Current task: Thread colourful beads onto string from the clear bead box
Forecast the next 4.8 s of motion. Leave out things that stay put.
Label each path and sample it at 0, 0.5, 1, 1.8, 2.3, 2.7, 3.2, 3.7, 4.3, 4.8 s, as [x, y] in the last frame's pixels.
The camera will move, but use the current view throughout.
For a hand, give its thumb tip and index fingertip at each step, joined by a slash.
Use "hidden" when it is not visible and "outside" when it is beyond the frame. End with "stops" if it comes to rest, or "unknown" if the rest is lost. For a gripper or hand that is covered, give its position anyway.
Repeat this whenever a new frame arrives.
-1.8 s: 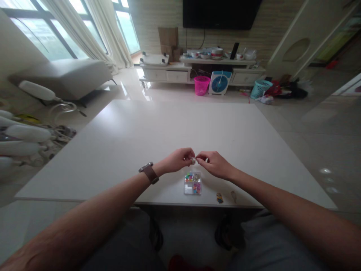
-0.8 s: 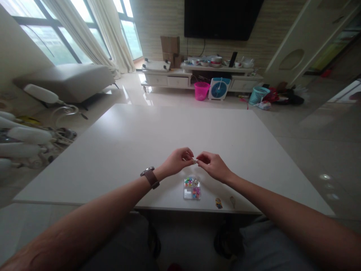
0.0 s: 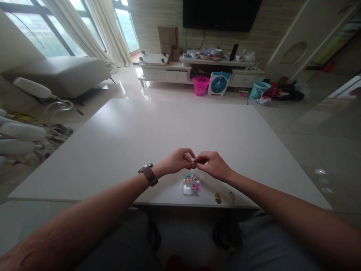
small metal key ring: [193, 164] [194, 168] [194, 170] [194, 176] hidden hidden hidden hidden hidden hidden
small metal key ring: hidden hidden hidden hidden hidden hidden hidden hidden [188, 151] [189, 160]
left hand: [197, 168]/[195, 161] [194, 172]/[194, 165] [193, 175]/[197, 162] [187, 166]/[190, 165] [180, 162]/[180, 165] [174, 155]/[175, 157] [191, 159]/[194, 154] [194, 151]/[192, 148] [192, 151]/[191, 149] [193, 160]/[188, 153]
right hand: [195, 165]/[194, 166] [193, 170]/[193, 170] [194, 173]/[192, 174] [197, 176]/[193, 178] [191, 198]/[184, 175] [191, 192]/[185, 178] [199, 164]/[197, 155] [217, 145]/[217, 145] [214, 145]/[213, 145] [215, 152]/[213, 152]

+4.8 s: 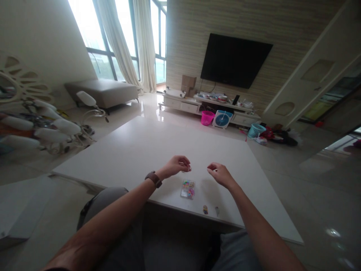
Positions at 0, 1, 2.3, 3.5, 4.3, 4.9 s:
small metal key ring: [189, 169] [192, 181] [193, 179] stops
left hand: [192, 170]/[189, 165] [195, 179]/[191, 176] [196, 180]/[194, 178] [195, 178]/[195, 175] [196, 178]/[197, 177] [197, 181]/[194, 178]
right hand: [209, 169]/[207, 169] [195, 177]/[197, 177] stops

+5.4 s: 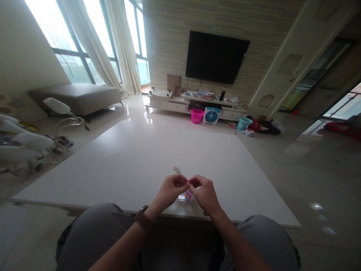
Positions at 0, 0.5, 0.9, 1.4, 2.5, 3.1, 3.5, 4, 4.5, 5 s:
small metal key ring: [188, 183] [187, 182] [185, 187] [183, 180] [182, 193] [182, 196] [182, 196] [182, 196] [182, 196] hidden
left hand: [192, 185]/[189, 184] [191, 186]/[188, 179] [189, 190]/[187, 181] [187, 183]/[184, 179] [174, 180]/[178, 176] [169, 178]/[173, 176] [178, 172]/[178, 170] [176, 175]/[176, 177] [179, 169]/[178, 169] [185, 175]/[184, 171]
right hand: [190, 184]/[187, 185] [188, 184]/[187, 183] [187, 188]/[185, 186] [184, 180]/[186, 181] [185, 194]/[183, 197] [185, 191]/[184, 192] [188, 196]/[186, 199] [191, 200]/[185, 200] [193, 174]/[193, 176] [186, 177]/[184, 176]

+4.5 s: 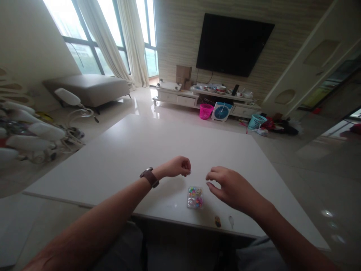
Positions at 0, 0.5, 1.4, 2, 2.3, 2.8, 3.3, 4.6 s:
small metal key ring: [188, 172] [196, 183] [190, 198] hidden hidden hidden hidden hidden
left hand: [190, 174]/[188, 173] [199, 184]/[197, 178] [188, 184]/[190, 186] [183, 180]/[186, 182] [181, 175]/[184, 171] [187, 173]/[186, 171] [182, 173]/[184, 174] [185, 171]/[185, 172]
right hand: [209, 184]/[208, 186] [199, 185]/[196, 184] [193, 199]/[193, 201] [196, 199]/[195, 200] [196, 196]/[197, 198] [197, 198]/[197, 200] [197, 198]/[197, 201] [198, 192]/[199, 195]

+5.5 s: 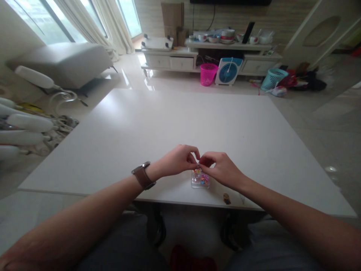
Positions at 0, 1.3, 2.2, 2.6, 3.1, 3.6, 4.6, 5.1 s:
small metal key ring: [199, 166] [196, 178] hidden hidden hidden hidden hidden hidden
small metal key ring: hidden hidden [182, 156] [195, 166] [199, 176] hidden hidden hidden
left hand: [200, 169]/[199, 164] [187, 156]/[189, 157] [180, 157]/[180, 160] [192, 167]/[193, 169] [197, 177]/[198, 179] [198, 176]/[197, 177] [196, 188]/[201, 169] [198, 185]/[202, 171]
right hand: [200, 166]/[200, 168] [201, 173]/[198, 175] [201, 174]/[200, 176] [206, 169]/[205, 171] [205, 169]/[204, 172] [206, 170]/[205, 172] [205, 181]/[205, 185] [207, 183]/[204, 184]

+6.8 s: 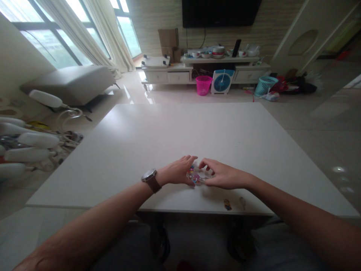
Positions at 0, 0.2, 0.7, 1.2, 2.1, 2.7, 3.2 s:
clear plastic lid: [203, 173] [198, 165] [196, 161] [196, 172] [195, 174] stops
left hand: [195, 186]/[200, 159] [200, 180]/[204, 150] [199, 175]/[202, 152] [195, 183]/[192, 169] [188, 185]/[194, 172] stops
right hand: [206, 182]/[200, 171] [203, 164]/[200, 163] [202, 156]/[203, 155] [197, 182]/[195, 167] [198, 184]/[196, 170] stops

